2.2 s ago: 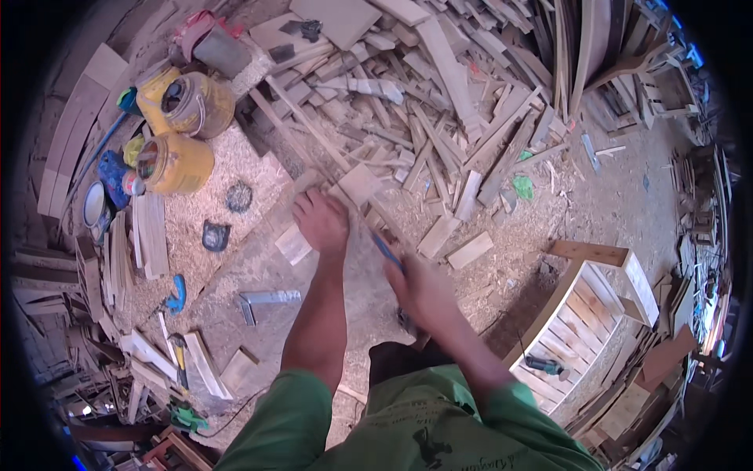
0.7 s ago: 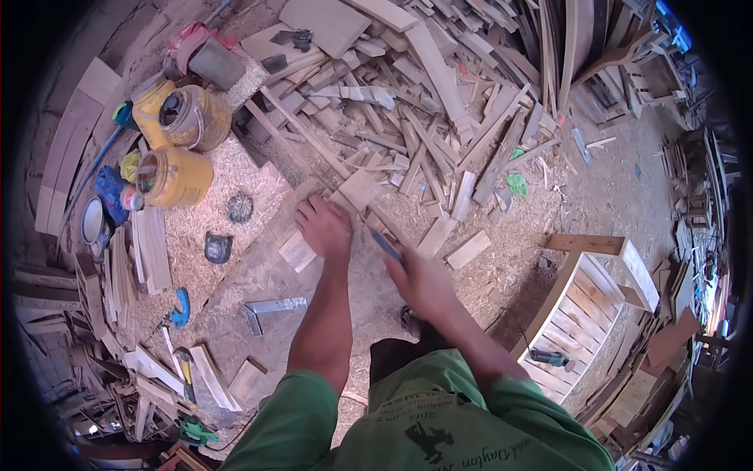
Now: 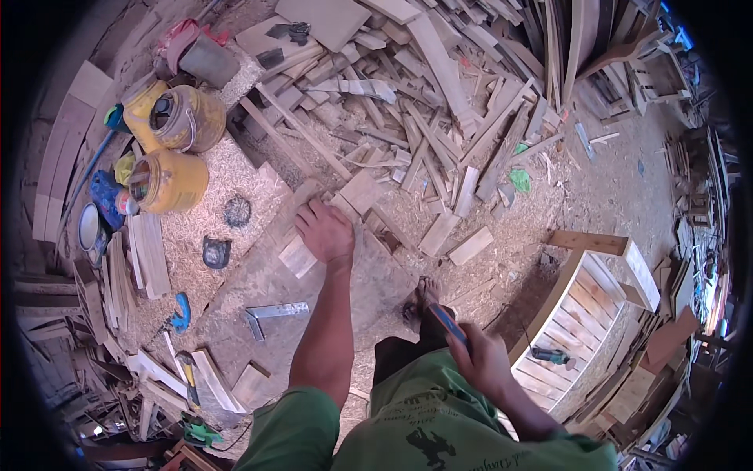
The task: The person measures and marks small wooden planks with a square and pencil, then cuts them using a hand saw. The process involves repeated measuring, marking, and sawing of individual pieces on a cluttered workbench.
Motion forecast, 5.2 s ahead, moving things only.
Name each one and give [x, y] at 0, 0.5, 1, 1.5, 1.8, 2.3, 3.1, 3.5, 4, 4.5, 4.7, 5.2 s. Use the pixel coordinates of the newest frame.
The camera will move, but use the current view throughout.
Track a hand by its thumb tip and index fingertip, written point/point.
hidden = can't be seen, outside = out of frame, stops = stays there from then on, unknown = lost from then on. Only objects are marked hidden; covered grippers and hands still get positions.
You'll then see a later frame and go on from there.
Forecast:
hand saw with orange and blue handle: [412, 283] [412, 274] [404, 253] [404, 245] [362, 208] [426, 271] [291, 264] [311, 258] [307, 264] stops
short wooden plank: [326, 227] [325, 229] [326, 231] [325, 233] [320, 236] [322, 239] [222, 339] [164, 356] stops
pale wooden plank: [212, 379] [212, 379] [212, 379] [212, 379] [212, 379] [212, 379] [212, 379] [212, 379] [213, 382] [242, 358] [293, 345] [285, 336]
left hand: [329, 207]/[319, 206] [329, 208]/[319, 206] [329, 209]/[319, 207] [326, 209]/[317, 208] [328, 212]/[319, 211] [336, 207]/[322, 205] [236, 353]/[214, 346] [177, 354]/[161, 352] [242, 377]/[218, 374] [259, 366]/[234, 351] [309, 350]/[286, 328] [294, 333]/[263, 317]
right hand: [443, 330]/[450, 324] [444, 330]/[452, 320] [439, 313]/[448, 304] [434, 312]/[446, 304] [386, 263]/[400, 262] [464, 303]/[470, 288] [366, 300]/[349, 273] [383, 289]/[364, 265] [383, 299]/[370, 270] [436, 329]/[439, 299] [453, 340]/[460, 312] [457, 331]/[462, 310]

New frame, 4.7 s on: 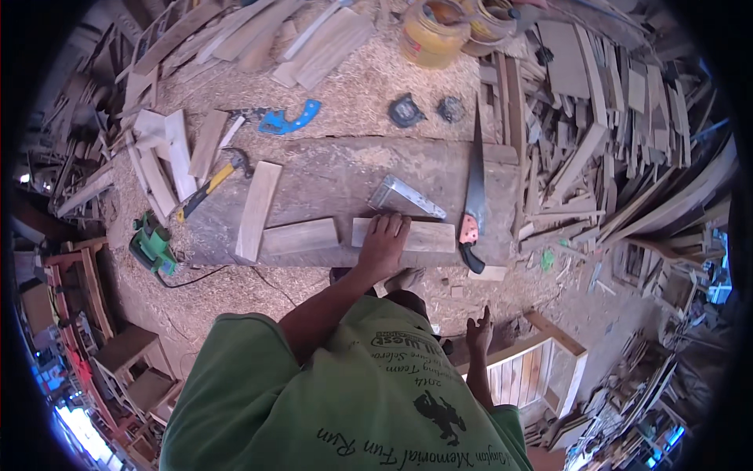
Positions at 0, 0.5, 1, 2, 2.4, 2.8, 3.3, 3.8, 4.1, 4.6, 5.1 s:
pale wooden plank: [404, 234] [400, 222] [400, 222] [400, 222] [400, 222] [395, 222] [392, 222] stops
metal try square: [407, 193] [407, 193] [410, 199] [435, 208] [428, 209] [432, 208] [433, 206] [435, 206] [435, 206] [366, 166] [371, 170]
yellow pencil: hidden hidden hidden [489, 265] [483, 257] [475, 257] [455, 232] [447, 217] [460, 251] [639, 437] hidden
left hand: [397, 248]/[403, 216] [394, 225]/[389, 191] [386, 192]/[387, 179] [413, 196]/[412, 183] [419, 247]/[428, 230] [422, 243]/[433, 227] [421, 244]/[436, 226] [422, 243]/[436, 228] [422, 243]/[438, 226] [344, 178]/[333, 171] [402, 233]/[399, 202]
right hand: [469, 320]/[488, 304] [488, 314]/[500, 303] [631, 404]/[643, 378] [486, 283]/[490, 278] [482, 277]/[485, 267] [477, 277]/[480, 267] [459, 246]/[459, 231] [454, 230]/[451, 219] [468, 254]/[462, 245] [631, 432]/[634, 412] [642, 431]/[653, 403]

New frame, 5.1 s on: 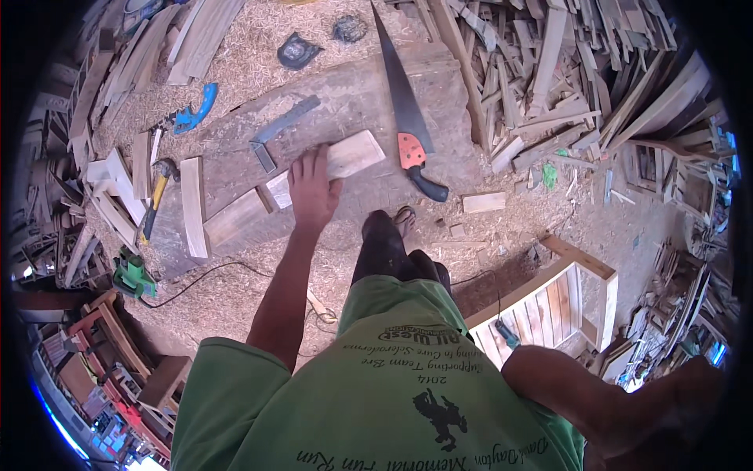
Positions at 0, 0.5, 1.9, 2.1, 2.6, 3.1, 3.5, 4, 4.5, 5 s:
hand saw with orange and blue handle: [407, 113] [411, 117] [516, 125] [515, 127] [490, 86] [487, 78] [516, 126] [473, 68] stops
pale wooden plank: [326, 168] [330, 174] [411, 98] [412, 99] [415, 97] [416, 97] [416, 100] [408, 94] stops
left hand: [341, 180]/[323, 146] [345, 187]/[329, 149] [457, 70]/[436, 61] [458, 70]/[437, 59] [461, 69]/[438, 57] [462, 69]/[439, 55] [458, 70]/[441, 60] [451, 105]/[433, 55] [456, 109]/[437, 63] [454, 109]/[435, 62]

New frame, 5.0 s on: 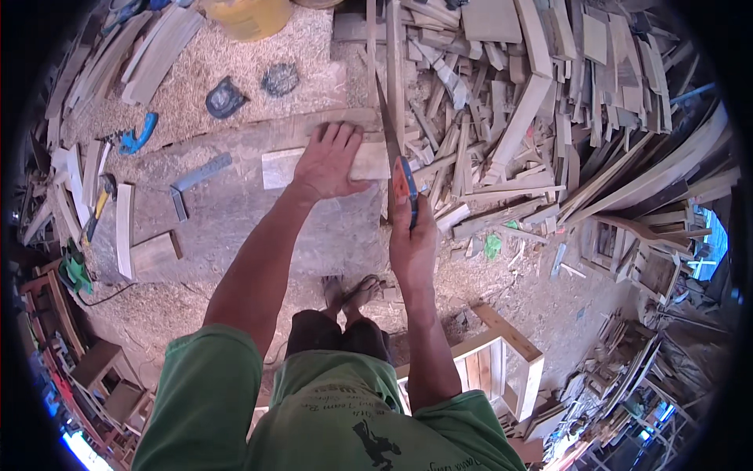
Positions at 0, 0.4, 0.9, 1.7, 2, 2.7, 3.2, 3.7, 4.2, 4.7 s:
hand saw with orange and blue handle: [393, 148] [412, 256] [415, 258] [392, 148] [412, 246] [392, 151] [390, 147] [390, 143] [389, 144] [395, 162]
right hand: [403, 200]/[404, 196] [424, 324]/[427, 310] [426, 316]/[429, 305] [408, 198]/[408, 208] [424, 313]/[425, 309] [401, 194]/[403, 203] [399, 192]/[402, 204] [399, 191]/[402, 200] [400, 190]/[403, 200] [400, 214]/[402, 218]

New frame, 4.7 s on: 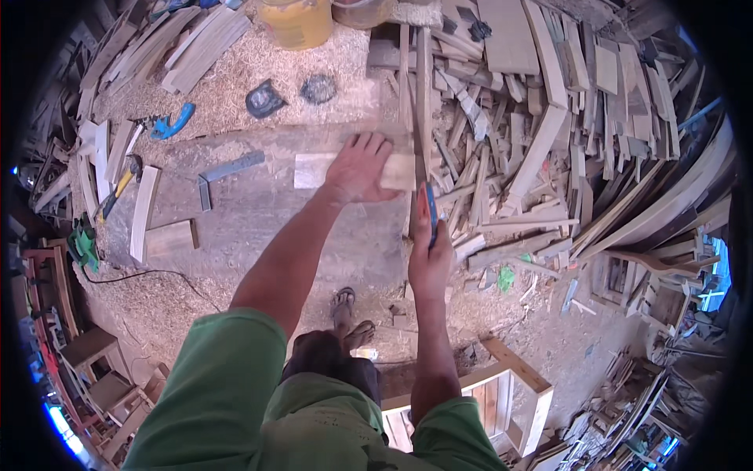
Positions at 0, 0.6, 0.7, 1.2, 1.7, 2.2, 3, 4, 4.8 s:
hand saw with orange and blue handle: [421, 172] [419, 215] [418, 269] [418, 270] [418, 275] [417, 277] [416, 178] [420, 180] [416, 293]
right hand: [424, 221]/[425, 227] [420, 269]/[421, 264] [417, 323]/[419, 316] [419, 331]/[416, 328] [418, 329]/[418, 321] [416, 334]/[421, 324] [417, 225]/[418, 223] [417, 227]/[420, 225] [415, 344]/[417, 334]

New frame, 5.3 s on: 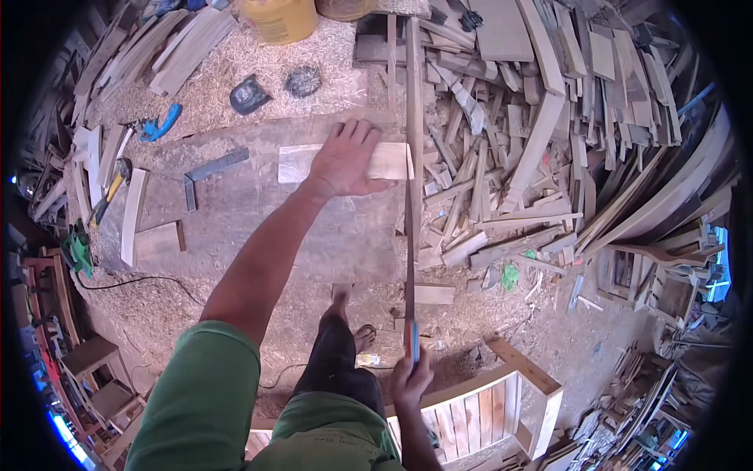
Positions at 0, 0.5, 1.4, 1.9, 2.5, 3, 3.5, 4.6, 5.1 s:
hand saw with orange and blue handle: [409, 292] [413, 288] [413, 288] [427, 204] [440, 209] [421, 239] [418, 195] [422, 226] [420, 207]
pale wooden plank: [346, 162] [346, 162] [346, 162] [356, 165] [361, 167] [351, 162] stops
left hand: [386, 184]/[374, 136] [388, 184]/[376, 135] [387, 181]/[375, 135] [399, 193]/[390, 139] [415, 177]/[396, 140] [395, 152]/[386, 134] [386, 150]/[378, 137] stops
right hand: [405, 355]/[413, 340] [409, 345]/[415, 333] [417, 352]/[415, 346] [440, 252]/[438, 248] [427, 229]/[433, 221] [425, 307]/[429, 287] [416, 252]/[422, 236] [420, 284]/[424, 272] [417, 254]/[421, 254]

